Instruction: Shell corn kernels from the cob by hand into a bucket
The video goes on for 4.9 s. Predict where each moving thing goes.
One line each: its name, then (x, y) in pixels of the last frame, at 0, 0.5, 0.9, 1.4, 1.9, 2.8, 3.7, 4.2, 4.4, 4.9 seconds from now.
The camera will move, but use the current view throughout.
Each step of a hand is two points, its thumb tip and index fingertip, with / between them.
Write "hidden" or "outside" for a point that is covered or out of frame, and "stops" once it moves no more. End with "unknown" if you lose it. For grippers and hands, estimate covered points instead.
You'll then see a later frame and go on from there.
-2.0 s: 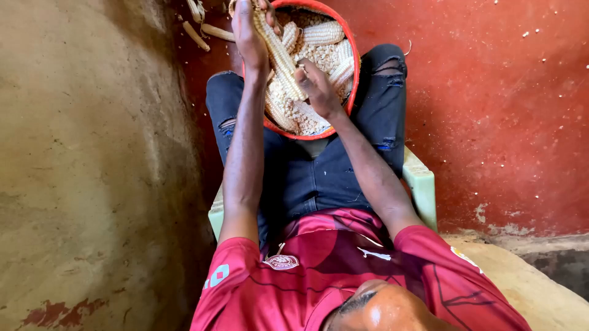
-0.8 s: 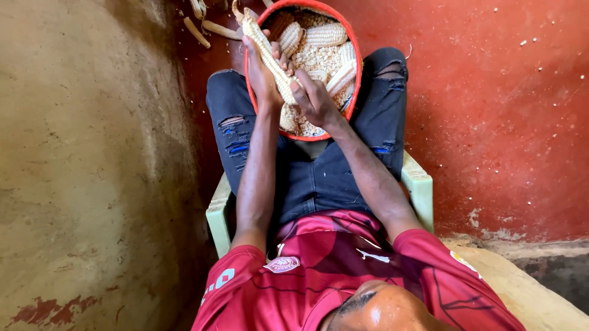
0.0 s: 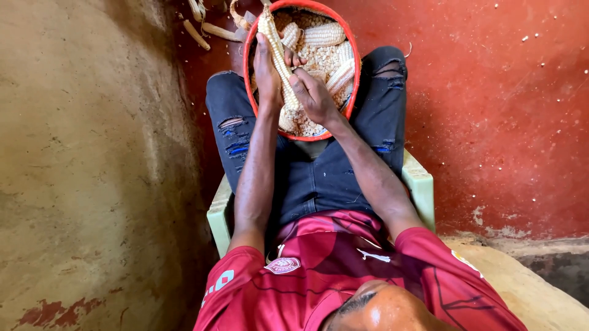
long slender corn cob: (279, 59) (281, 58) (281, 56) (291, 60) (288, 65) (297, 81) (293, 84) stops
left hand: (258, 38)/(280, 39) (260, 33)/(284, 34) (261, 31)/(286, 34) (276, 39)/(298, 37) (272, 47)/(275, 34) (279, 46)/(305, 55) (278, 52)/(283, 42) (280, 51)/(298, 48) (281, 53)/(291, 40) (284, 56)/(286, 48)
right hand: (291, 79)/(298, 89) (296, 76)/(302, 90) (297, 76)/(301, 89) (291, 78)/(286, 58) (294, 76)/(287, 70) (299, 70)/(294, 78) (285, 64)/(282, 69) (289, 58)/(285, 61) (298, 53)/(285, 49) (288, 57)/(284, 67)

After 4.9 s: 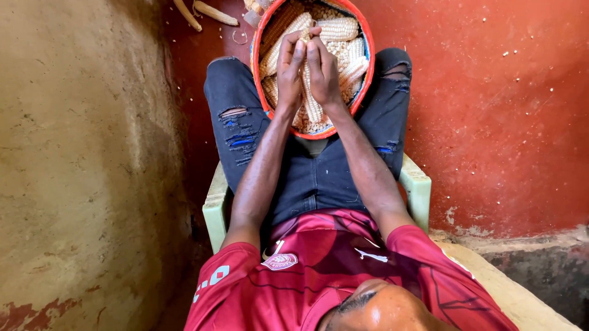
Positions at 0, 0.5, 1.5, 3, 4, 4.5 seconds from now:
long slender corn cob: (307, 76) (306, 75) (312, 65) (312, 56) (301, 43) (295, 41)
left hand: (302, 45)/(303, 36) (289, 43)/(303, 34) (299, 22)/(308, 36) (298, 8)/(315, 17) outside/(297, 3) outside/(284, 1)
right hand: (310, 46)/(301, 57) (298, 59)/(301, 31) (319, 49)/(304, 39) (318, 52)/(306, 64) (321, 62)/(302, 54) (332, 58)/(306, 61)

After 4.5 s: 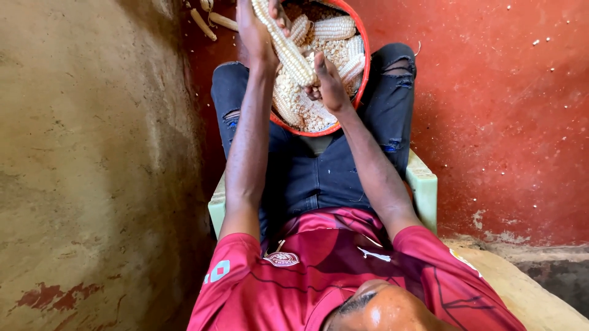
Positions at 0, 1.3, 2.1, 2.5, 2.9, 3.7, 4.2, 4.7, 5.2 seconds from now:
long slender corn cob: (283, 42) (281, 42) (292, 48) (296, 49) (293, 53) (301, 60) (304, 66) (305, 64) (299, 60)
left hand: outside/(270, 5) outside outside/(285, 1) outside/(298, 9) outside/(292, 18) (287, 14)/(309, 21) (294, 19)/(313, 27) (296, 17)/(314, 24) (283, 10)/(308, 17)
right hand: (319, 56)/(297, 61) (311, 63)/(300, 67) (310, 60)/(312, 79) (295, 65)/(288, 47) (304, 60)/(307, 76) (302, 57)/(294, 51) (310, 52)/(304, 64) (306, 54)/(302, 63) (295, 66)/(291, 40)

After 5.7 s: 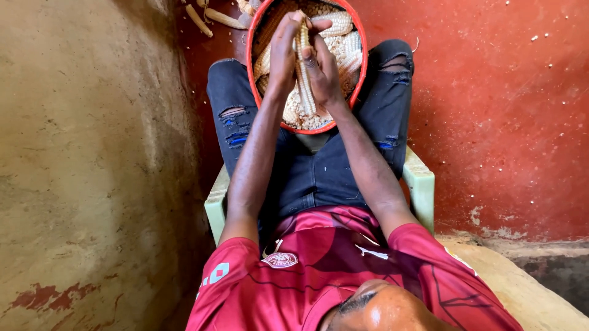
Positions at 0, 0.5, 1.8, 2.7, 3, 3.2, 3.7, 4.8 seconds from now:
long slender corn cob: (303, 64) (307, 70) (294, 59) (282, 60) (286, 64) (289, 63) (282, 58) (294, 41)
left hand: (300, 19)/(308, 29) (300, 27)/(320, 31) (271, 17)/(284, 18) (261, 9)/(273, 21) (265, 6)/(278, 25) (273, 5)/(289, 21) outside/(276, 13) (300, 12)/(298, 20)
right hand: (303, 51)/(296, 29) (316, 45)/(309, 59) (294, 60)/(284, 47) (284, 76)/(284, 72) (295, 61)/(294, 71) (294, 65)/(294, 67) (290, 69)/(295, 80) (306, 53)/(296, 66)

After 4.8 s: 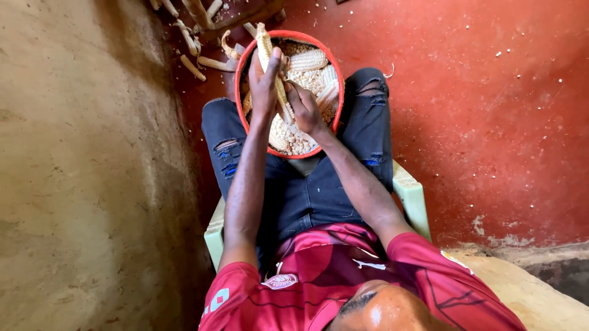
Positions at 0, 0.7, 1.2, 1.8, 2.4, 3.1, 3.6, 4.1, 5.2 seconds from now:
long slender corn cob: (276, 75) (266, 74) (266, 74) (270, 72) (266, 78) (277, 86) (276, 90) (284, 101) (240, 95)
left hand: (278, 51)/(278, 57) (256, 43)/(263, 56) (254, 41)/(266, 48) (252, 47)/(271, 45) (243, 48)/(268, 58) (256, 52)/(280, 58) (257, 50)/(278, 67) (265, 62)/(291, 73) (200, 66)/(226, 69)
right hand: (288, 84)/(280, 96) (282, 92)/(289, 105) (286, 89)/(288, 103) (288, 88)/(289, 100) (278, 97)/(283, 102) (275, 92)/(274, 79) (282, 89)/(286, 98) (287, 84)/(282, 88) (303, 75)/(287, 74)

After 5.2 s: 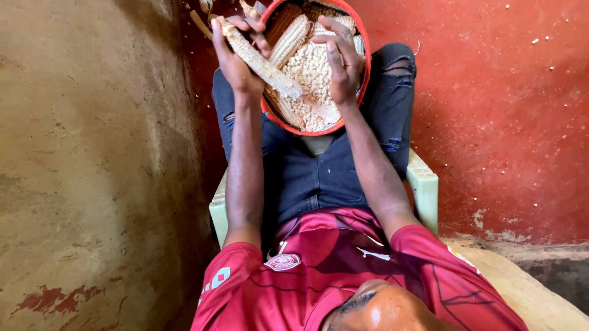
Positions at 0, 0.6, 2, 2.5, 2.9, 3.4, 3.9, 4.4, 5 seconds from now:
long slender corn cob: (258, 61) (341, 21) hidden hidden hidden hidden hidden hidden hidden
plump white corn cob: (289, 41) (281, 38) (276, 36) (258, 52) (263, 62) (270, 69) (284, 77) (302, 78) (305, 78)
left hand: (215, 23)/(244, 29) (304, 51)/(292, 29) (291, 47)/(281, 36) (264, 41)/(278, 31) (267, 51)/(276, 33) (285, 54)/(284, 42) (280, 49)/(295, 28) (284, 50)/(293, 32) (291, 52)/(299, 37)
right hand: (331, 43)/(312, 41) (343, 37)/(347, 21) unknown

